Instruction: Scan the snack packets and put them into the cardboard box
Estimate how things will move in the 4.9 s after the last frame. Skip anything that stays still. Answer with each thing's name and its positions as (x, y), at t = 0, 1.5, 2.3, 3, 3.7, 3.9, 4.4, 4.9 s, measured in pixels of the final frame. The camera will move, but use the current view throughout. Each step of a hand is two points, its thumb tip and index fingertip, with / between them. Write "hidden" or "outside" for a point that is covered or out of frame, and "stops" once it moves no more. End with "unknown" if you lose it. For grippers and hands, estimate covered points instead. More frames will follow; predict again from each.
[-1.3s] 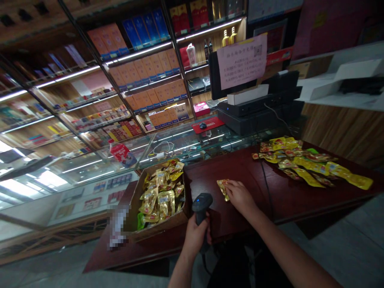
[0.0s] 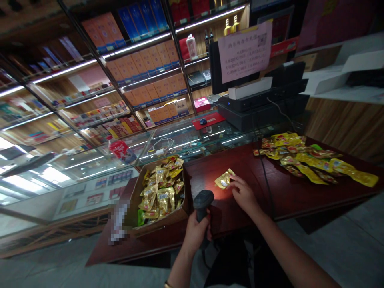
gold foil snack packet: (224, 180) (226, 181) (226, 185) (225, 184) (225, 184) (225, 185) (175, 166) hidden
right hand: (234, 187)/(229, 186) (229, 183)/(226, 173) (224, 187)/(223, 172) (223, 188)/(222, 173) (224, 188)/(222, 173) (225, 188)/(223, 173) (172, 171)/(178, 156) (231, 166)/(239, 158)

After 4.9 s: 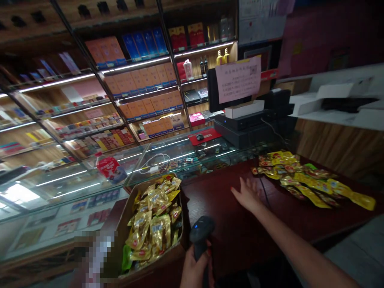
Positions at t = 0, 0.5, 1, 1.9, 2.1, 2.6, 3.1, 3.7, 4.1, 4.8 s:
black handheld barcode scanner: (202, 233) (202, 233) (205, 233) (207, 231) (208, 230) (212, 232) (214, 234) (213, 235) (205, 234) (203, 232)
small gold foil snack packet: (257, 171) (254, 173) (229, 206) (233, 204) (233, 200) (229, 205) (229, 204) (229, 205) (207, 194) hidden
left hand: (209, 247)/(209, 245) (211, 248)/(209, 246) (215, 249)/(212, 247) (218, 249)/(213, 246) (219, 249)/(214, 246) (224, 253)/(219, 254) (224, 256)/(221, 253) (224, 257)/(221, 254) (216, 248)/(213, 247) (214, 247)/(210, 247)
right hand: (233, 187)/(240, 178) (238, 183)/(243, 174) (232, 211)/(229, 197) (242, 208)/(234, 199) (237, 210)/(232, 196) (233, 212)/(226, 204) (234, 213)/(226, 202) (235, 213)/(227, 203) (210, 201)/(205, 191) (242, 176)/(252, 167)

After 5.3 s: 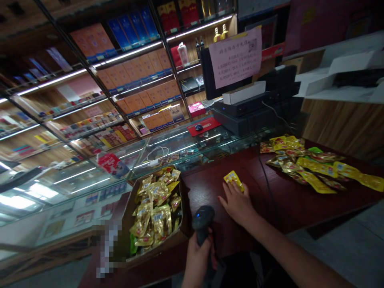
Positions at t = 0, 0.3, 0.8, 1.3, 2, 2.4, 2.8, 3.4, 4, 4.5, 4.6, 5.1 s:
yellow snack packet: (234, 182) (226, 194) (228, 193) (226, 194) (226, 194) (227, 195) (181, 182) hidden hidden hidden hidden hidden
gold and red snack packet: (266, 147) (266, 147) (266, 147) (266, 147) (266, 147) (266, 147) (266, 147) (266, 147) (242, 160) (229, 194) stops
right hand: (221, 194)/(222, 182) (229, 189)/(230, 179) (230, 193)/(224, 187) (228, 191)/(226, 186) (227, 192)/(225, 186) (228, 191)/(227, 180) (186, 177)/(183, 169) (242, 168)/(249, 158) (232, 174)/(238, 166) (234, 189)/(235, 180) (232, 189)/(234, 179) (235, 196)/(227, 191)

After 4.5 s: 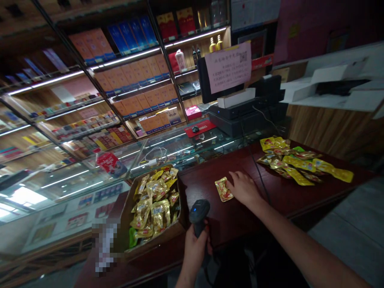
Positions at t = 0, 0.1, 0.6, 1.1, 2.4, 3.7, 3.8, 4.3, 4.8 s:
black handheld barcode scanner: (199, 214) (200, 214) (201, 213) (200, 213) (206, 206) (195, 216) (198, 213) stops
gold and red snack packet: (224, 190) (223, 190) (224, 188) (224, 192) (224, 193) (169, 198) (169, 198) hidden hidden
narrow gold snack packet: (265, 160) (265, 160) (265, 160) (265, 160) (265, 160) (265, 160) (265, 160) (261, 160) (222, 193)
right hand: (228, 184)/(230, 177) (227, 185)/(228, 176) (230, 191)/(222, 187) (223, 192)/(230, 181) (224, 198)/(221, 179) (176, 193)/(181, 179) (204, 176)/(207, 169) (248, 167)/(259, 159) (226, 193)/(222, 182)

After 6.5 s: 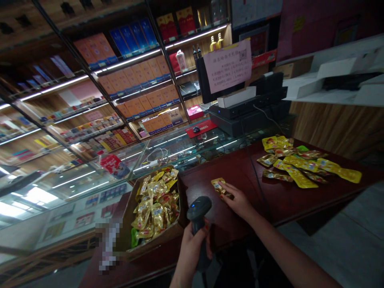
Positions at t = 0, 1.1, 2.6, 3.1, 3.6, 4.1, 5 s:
gold and brown snack packet: (277, 176) (277, 176) (277, 176) (277, 176) (277, 176) (277, 176) (233, 185)
right hand: (223, 195)/(218, 182) (223, 195)/(217, 184) (229, 210)/(226, 196) (231, 209)/(226, 196) (232, 208)/(226, 196) (243, 193)/(243, 182) (236, 190)/(235, 179)

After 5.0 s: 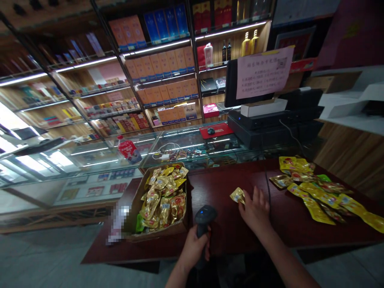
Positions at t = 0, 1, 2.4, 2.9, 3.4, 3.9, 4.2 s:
black handheld barcode scanner: (205, 218) (211, 212) (206, 216) (202, 218) (206, 216) stops
gold and brown snack packet: (239, 196) (233, 198) (198, 179) (171, 182) hidden hidden hidden
crinkled gold snack packet: (280, 182) (280, 182) (280, 182) (280, 182) (283, 180) (238, 191) (234, 200)
right hand: (242, 202)/(243, 191) (233, 204)/(238, 188) (197, 187)/(196, 176) (170, 188)/(166, 177) (257, 181)/(269, 172) (232, 205)/(227, 195) (241, 196)/(229, 190)

